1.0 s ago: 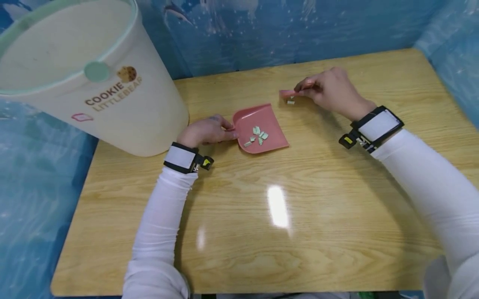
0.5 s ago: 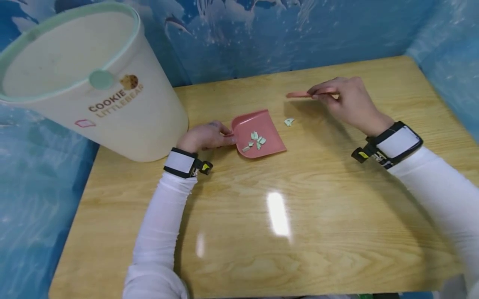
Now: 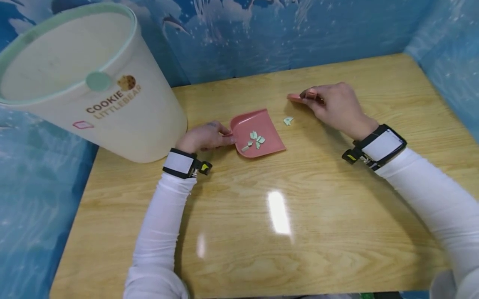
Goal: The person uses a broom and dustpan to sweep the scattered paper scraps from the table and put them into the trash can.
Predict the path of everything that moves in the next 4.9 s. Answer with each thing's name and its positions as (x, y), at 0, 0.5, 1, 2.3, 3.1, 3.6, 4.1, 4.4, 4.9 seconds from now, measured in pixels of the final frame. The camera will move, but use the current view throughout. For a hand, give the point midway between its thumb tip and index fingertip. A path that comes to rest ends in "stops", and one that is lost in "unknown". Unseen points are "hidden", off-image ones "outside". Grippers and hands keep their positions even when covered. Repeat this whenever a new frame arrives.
pink dustpan: (257, 134) (257, 134) (257, 134) (257, 134) (257, 135) (252, 134) (237, 124) (227, 114) (213, 97)
small pink hand broom: (300, 100) (283, 108) (275, 112) (276, 118) (285, 108) (312, 110) (320, 119) (321, 120) (324, 122)
pale green paper scraps: (255, 140) (255, 140) (255, 140) (259, 142) (254, 143) (250, 142) (237, 132) (227, 123) (215, 108)
left hand: (231, 138) (231, 137) (231, 137) (231, 138) (231, 138) (227, 140) (216, 133) (206, 127) (190, 114)
right hand: (303, 97) (287, 106) (277, 109) (275, 105) (290, 94) (319, 97) (328, 108) (330, 108) (334, 110)

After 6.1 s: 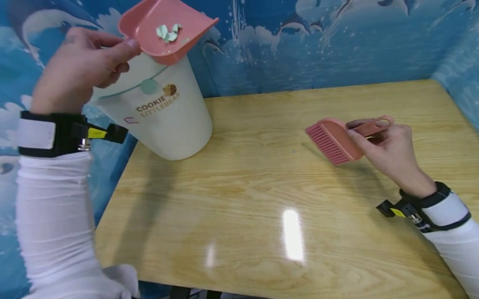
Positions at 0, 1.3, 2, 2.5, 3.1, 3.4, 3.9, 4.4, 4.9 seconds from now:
pink dustpan: (168, 29) (123, 50) (130, 54) (126, 49) (131, 24) (165, 28) (231, 62) (264, 107) (280, 136)
small pink hand broom: (340, 139) (345, 137) (344, 138) (346, 137) (348, 138) (349, 139) (351, 138) (355, 138) (352, 141)
pale green paper scraps: (168, 33) (135, 78) hidden hidden hidden hidden hidden hidden hidden
left hand: (135, 47) (101, 64) (107, 74) (97, 65) (98, 30) (143, 39) (213, 84) (247, 122) (260, 145)
right hand: (349, 129) (354, 127) (353, 127) (357, 127) (359, 128) (360, 128) (363, 127) (368, 127) (364, 131)

